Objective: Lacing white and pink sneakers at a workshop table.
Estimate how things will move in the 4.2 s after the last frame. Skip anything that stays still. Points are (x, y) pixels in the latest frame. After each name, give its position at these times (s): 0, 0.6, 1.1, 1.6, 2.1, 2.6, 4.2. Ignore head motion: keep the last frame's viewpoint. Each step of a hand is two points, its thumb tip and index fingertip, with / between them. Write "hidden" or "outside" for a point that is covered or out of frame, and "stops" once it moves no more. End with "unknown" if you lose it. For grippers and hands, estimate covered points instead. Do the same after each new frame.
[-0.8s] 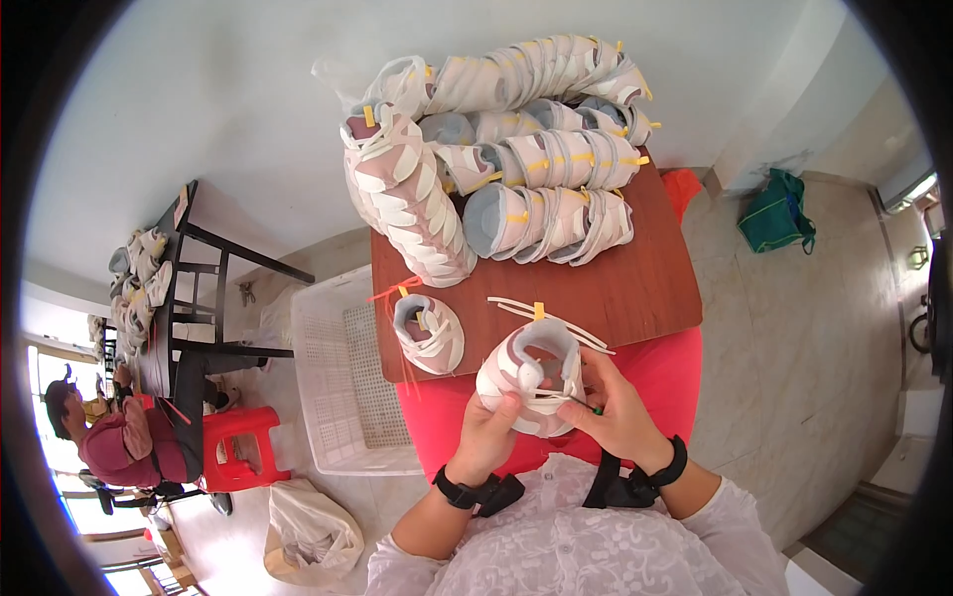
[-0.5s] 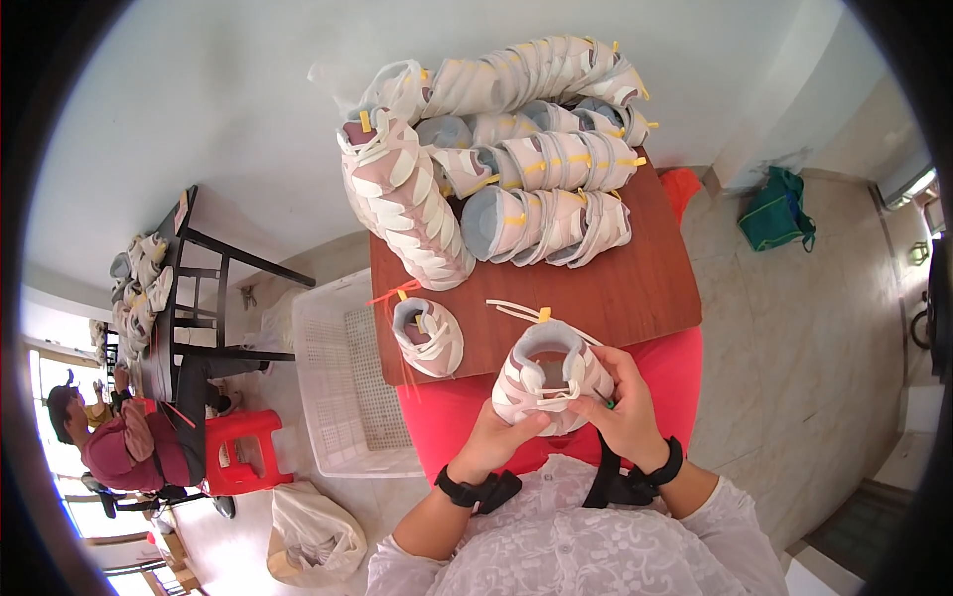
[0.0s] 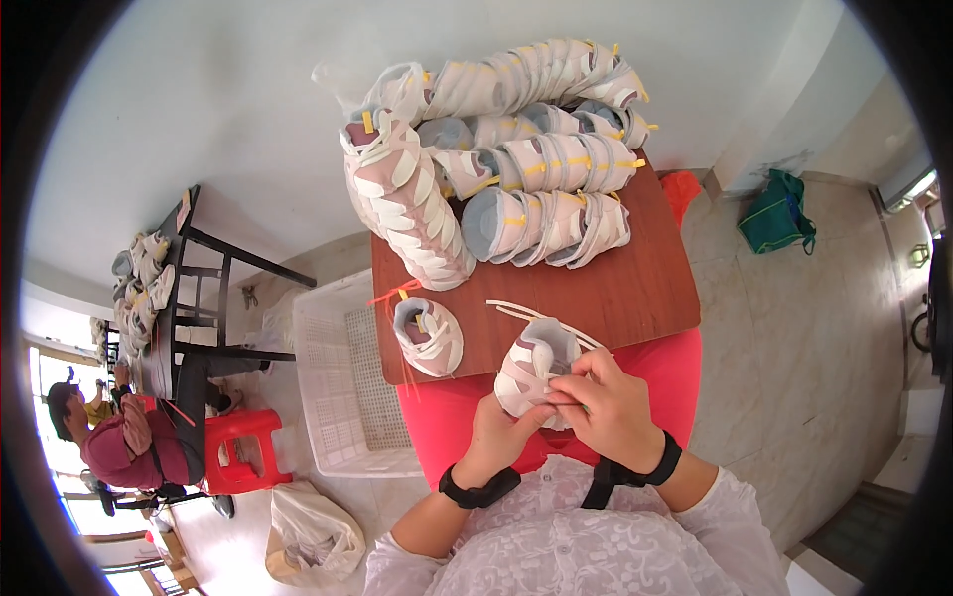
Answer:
white and pink sneaker: (536, 372) (536, 386) (538, 375) (547, 373) (576, 384) (582, 393) (522, 384)
green-handled lacing hook: (593, 400) (576, 399) (606, 374) (608, 361) hidden hidden (581, 371)
left hand: (549, 411)/(545, 387) (542, 407)/(547, 391) (540, 400)/(540, 373) (552, 414)/(552, 390) (568, 449)/(571, 414) (560, 452)/(567, 393) (506, 397)/(516, 364)
right hand: (562, 399)/(560, 387) (558, 409)/(563, 403) (572, 382)/(582, 357) (597, 369)/(585, 350) (612, 361)/(600, 344) (609, 354)/(586, 337) (578, 374)/(582, 354)

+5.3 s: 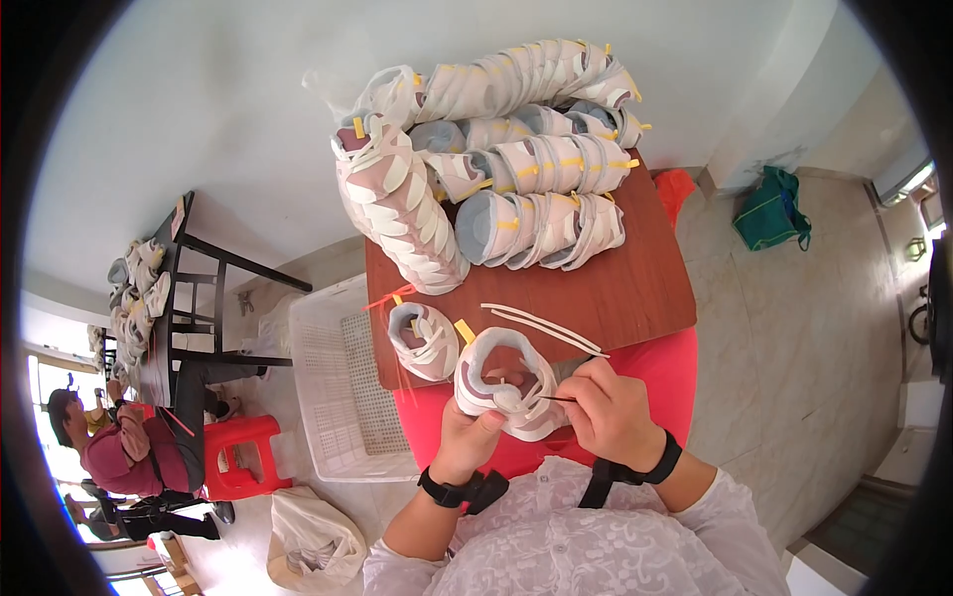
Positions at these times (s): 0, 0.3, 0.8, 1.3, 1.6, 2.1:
green-handled lacing hook: (566, 399) (546, 419) (558, 429) hidden hidden hidden
left hand: (501, 419)/(505, 370) (517, 422)/(514, 376) (541, 427)/(535, 393) (511, 422)/(514, 383) (511, 419)/(514, 381) (518, 411)/(508, 375)
right hand: (563, 407)/(557, 398) (552, 415)/(551, 402) (555, 431)/(558, 427) (556, 398)/(552, 376) (563, 407)/(559, 394) (553, 415)/(546, 393)

